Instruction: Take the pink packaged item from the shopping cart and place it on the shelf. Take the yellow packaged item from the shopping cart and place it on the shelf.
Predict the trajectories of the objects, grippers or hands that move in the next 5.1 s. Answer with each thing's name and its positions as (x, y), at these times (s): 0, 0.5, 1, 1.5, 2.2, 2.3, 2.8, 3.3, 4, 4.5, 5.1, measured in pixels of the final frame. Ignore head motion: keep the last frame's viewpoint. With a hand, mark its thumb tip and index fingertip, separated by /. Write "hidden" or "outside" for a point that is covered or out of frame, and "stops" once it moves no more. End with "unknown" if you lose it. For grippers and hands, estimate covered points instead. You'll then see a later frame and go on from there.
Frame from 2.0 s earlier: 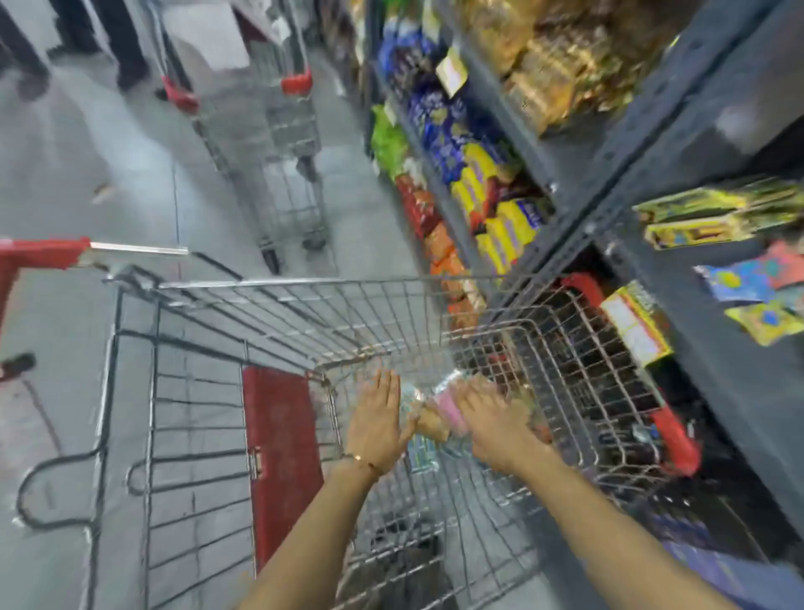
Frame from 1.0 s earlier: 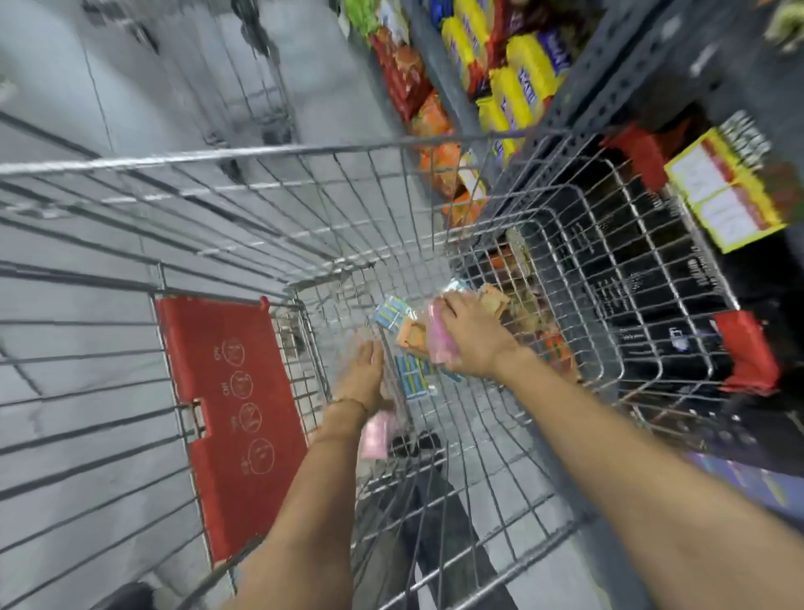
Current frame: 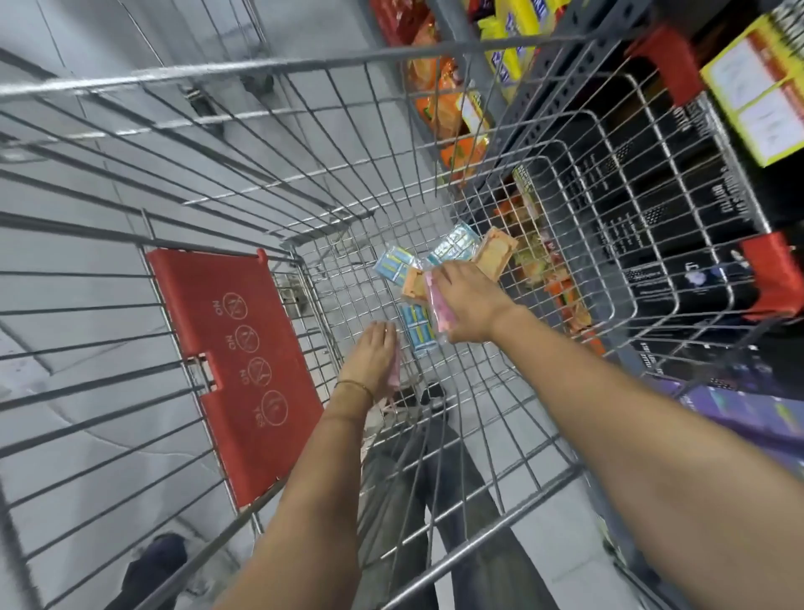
pink packet: (394, 365) (586, 225) outside outside outside outside outside outside outside outside hidden
pink packet: (438, 304) (691, 254) outside outside outside outside outside outside outside outside hidden
yellow-orange packet: (415, 285) (415, 285) (415, 285) (415, 285) (415, 285) (415, 285) (415, 285) (447, 294) (487, 248) outside outside
yellow-orange packet: (494, 253) (494, 253) (494, 253) (494, 253) (494, 253) (494, 253) (494, 253) (480, 262) (559, 239) outside outside
left hand: (394, 381)/(393, 319) (565, 276)/(594, 153) outside outside outside outside (494, 253)/(481, 157) (469, 304)/(407, 268) (486, 289)/(482, 196) outside outside
right hand: (446, 326)/(433, 270) (671, 311)/(783, 180) outside outside outside outside (578, 244)/(602, 172) (464, 280)/(501, 225) (551, 293)/(587, 192) outside outside

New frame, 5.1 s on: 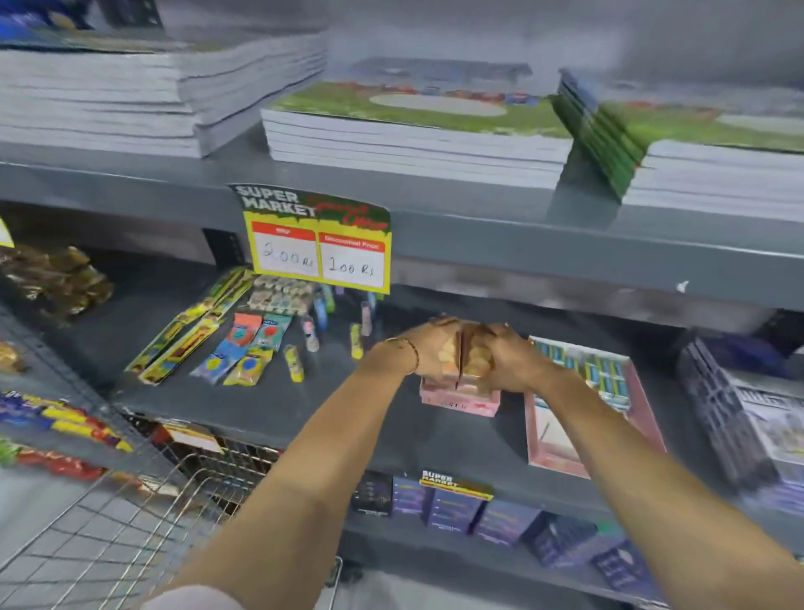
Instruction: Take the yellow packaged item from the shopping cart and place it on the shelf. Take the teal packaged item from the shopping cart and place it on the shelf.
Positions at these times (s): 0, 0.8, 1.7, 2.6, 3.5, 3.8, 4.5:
teal striped packet: hidden hidden outside outside (459, 412) (586, 421) (575, 439)
teal striped packet: hidden hidden outside (181, 593) (508, 413) (640, 435) (609, 446)
left hand: (442, 377)/(463, 320) (243, 474)/(209, 412) outside outside (459, 434)/(465, 366) (571, 449)/(585, 382) (543, 429)/(561, 421)
right hand: (478, 389)/(470, 339) (280, 442)/(259, 391) (199, 604)/outside (201, 589)/(168, 573) (508, 448)/(505, 372) (634, 467)/(621, 405) (616, 462)/(592, 435)

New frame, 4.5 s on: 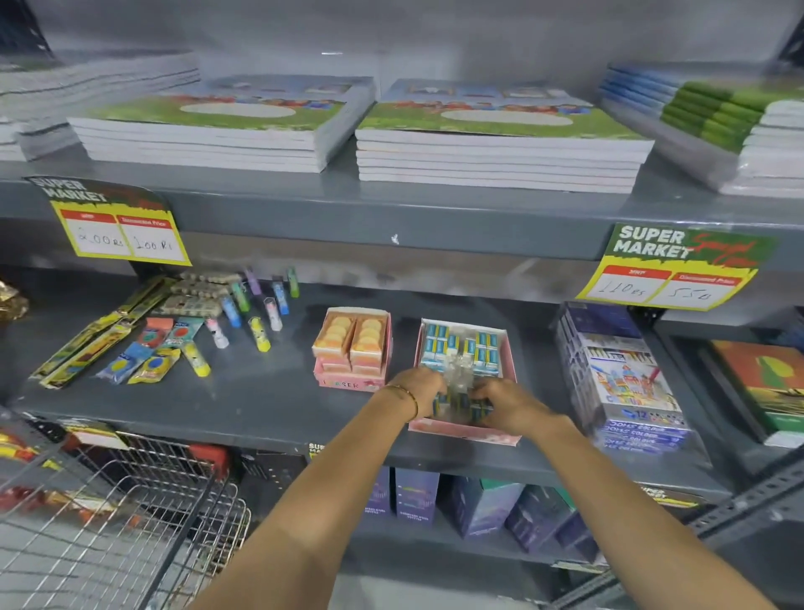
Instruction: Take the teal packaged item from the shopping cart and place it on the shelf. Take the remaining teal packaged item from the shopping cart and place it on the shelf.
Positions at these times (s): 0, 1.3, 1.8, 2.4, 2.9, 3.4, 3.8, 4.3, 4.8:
teal striped packet: outside outside outside (102, 543) (328, 398) (440, 384) (438, 396) (443, 400) (427, 394)
teal striped packet: outside outside outside (113, 520) (356, 396) (479, 395) (470, 401) (468, 403) (451, 408)
left hand: (420, 397)/(441, 390) outside outside (84, 581)/(66, 526) (319, 432)/(322, 366) (434, 410)/(443, 357) (430, 405)/(445, 374) (428, 399)/(442, 389) (387, 368)/(388, 343)
right hand: (483, 420)/(468, 399) outside/(85, 603) outside (121, 534)/(111, 498) (366, 422)/(361, 352) (486, 423)/(480, 377) (479, 416)/(472, 385) (479, 408)/(472, 397) (436, 367)/(428, 351)

